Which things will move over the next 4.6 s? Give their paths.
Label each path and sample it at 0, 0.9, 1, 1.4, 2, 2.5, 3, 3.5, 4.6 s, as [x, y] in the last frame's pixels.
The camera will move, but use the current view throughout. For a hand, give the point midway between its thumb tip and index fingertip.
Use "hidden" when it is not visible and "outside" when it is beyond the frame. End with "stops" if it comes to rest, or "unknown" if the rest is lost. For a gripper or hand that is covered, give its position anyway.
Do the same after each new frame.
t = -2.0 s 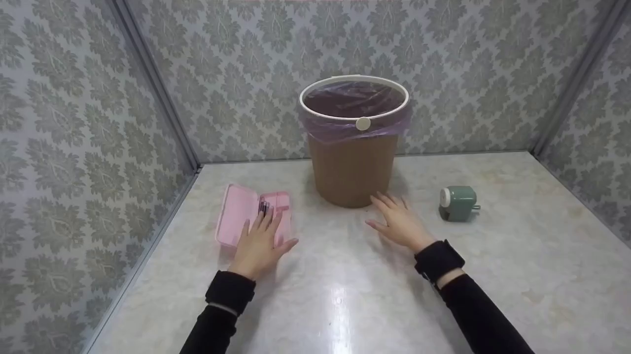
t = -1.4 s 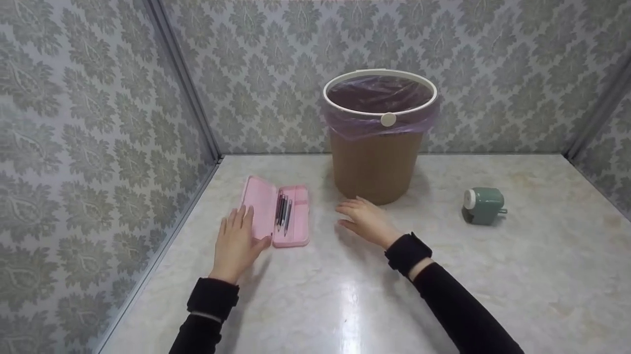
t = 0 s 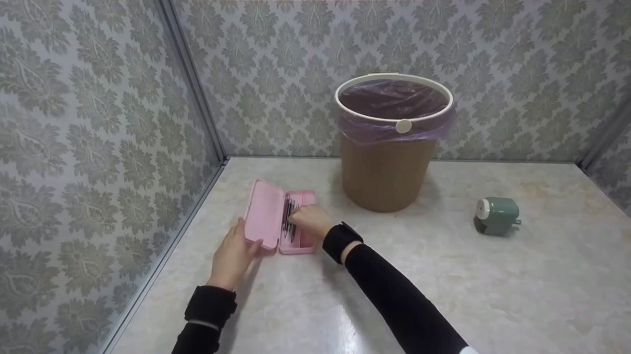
blue-green striped pencil: hidden hidden hidden hidden hidden hidden hidden [301, 227] [363, 233]
left hand: [244, 228] [244, 228] [244, 227] [246, 227] [246, 227] [246, 227] [247, 226] [247, 227] [295, 225]

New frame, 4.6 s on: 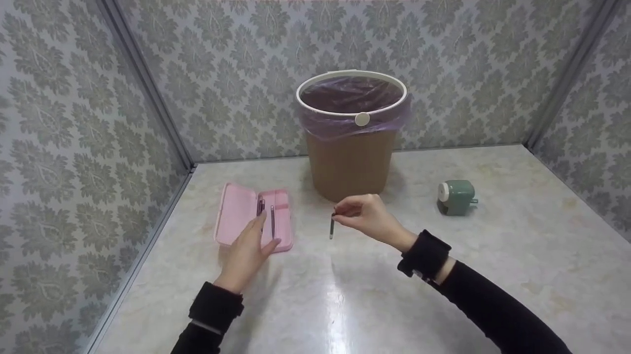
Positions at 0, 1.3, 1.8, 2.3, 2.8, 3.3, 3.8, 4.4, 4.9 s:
blue-green striped pencil: [332, 225] [362, 231] [363, 231] [362, 227] [360, 235] [360, 243] stops
green hand-crank pencil sharpener: [456, 198] [456, 198] [456, 198] [456, 198] [456, 198] [455, 197] [454, 198] [455, 200] [435, 215]
left hand: [267, 225] [357, 240] [356, 237] [347, 232] [343, 238] [343, 243] stops
right hand: [328, 215] [359, 220] [364, 221] [383, 219] [429, 196] [449, 190] [444, 191] [445, 196] [426, 210]

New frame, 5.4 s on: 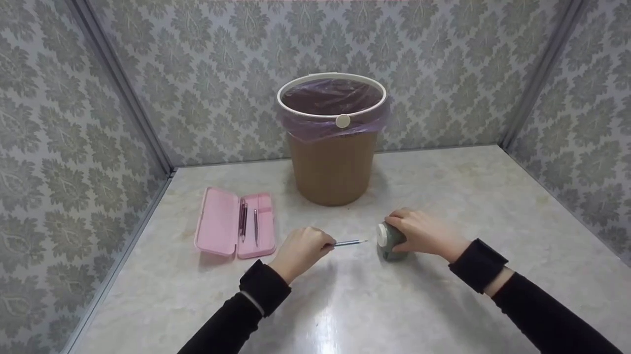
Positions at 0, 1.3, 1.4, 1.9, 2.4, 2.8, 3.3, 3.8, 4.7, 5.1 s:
blue-green striped pencil: [345, 243] [353, 245] [355, 246] [357, 245] [358, 244] [358, 244] [360, 243] [362, 243] stops
left hand: [327, 245] [338, 247] [339, 247] [343, 246] [345, 245] [345, 245] [347, 245] [348, 244] [357, 242] [357, 242]
right hand: [385, 234] [376, 244] stops

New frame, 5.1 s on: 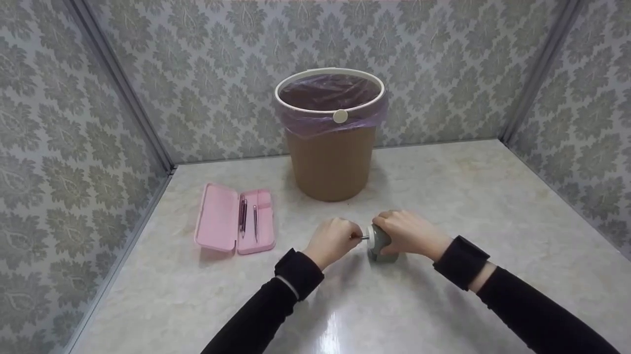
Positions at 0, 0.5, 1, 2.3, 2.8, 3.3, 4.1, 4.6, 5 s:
left hand: [355, 237] [369, 237] [378, 239] stops
right hand: [376, 238] [377, 237] [386, 232] [394, 222] [396, 222] [397, 225] [397, 231] [398, 246] [398, 250]

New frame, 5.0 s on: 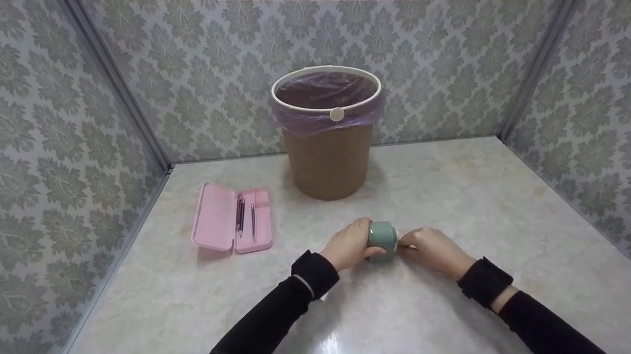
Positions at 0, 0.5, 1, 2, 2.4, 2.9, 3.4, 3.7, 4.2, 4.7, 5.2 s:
right hand: [395, 248] [396, 252] [400, 254] [400, 254] [400, 253] [400, 252] [403, 237] [400, 228] [396, 221] [393, 223] [393, 235]

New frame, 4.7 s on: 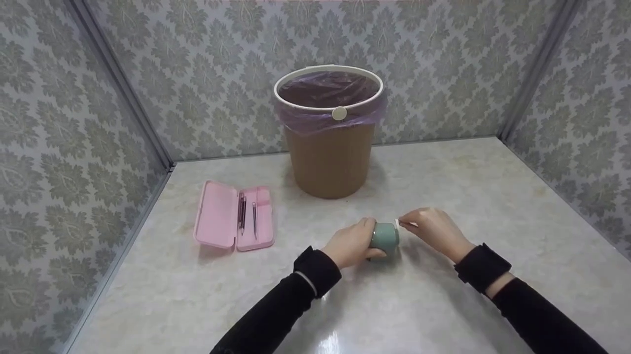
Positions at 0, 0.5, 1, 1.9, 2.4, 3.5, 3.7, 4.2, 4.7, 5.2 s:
right hand: [394, 222] [394, 234] [394, 249] [400, 256] [402, 256] [403, 237] [402, 233] [400, 224] stops

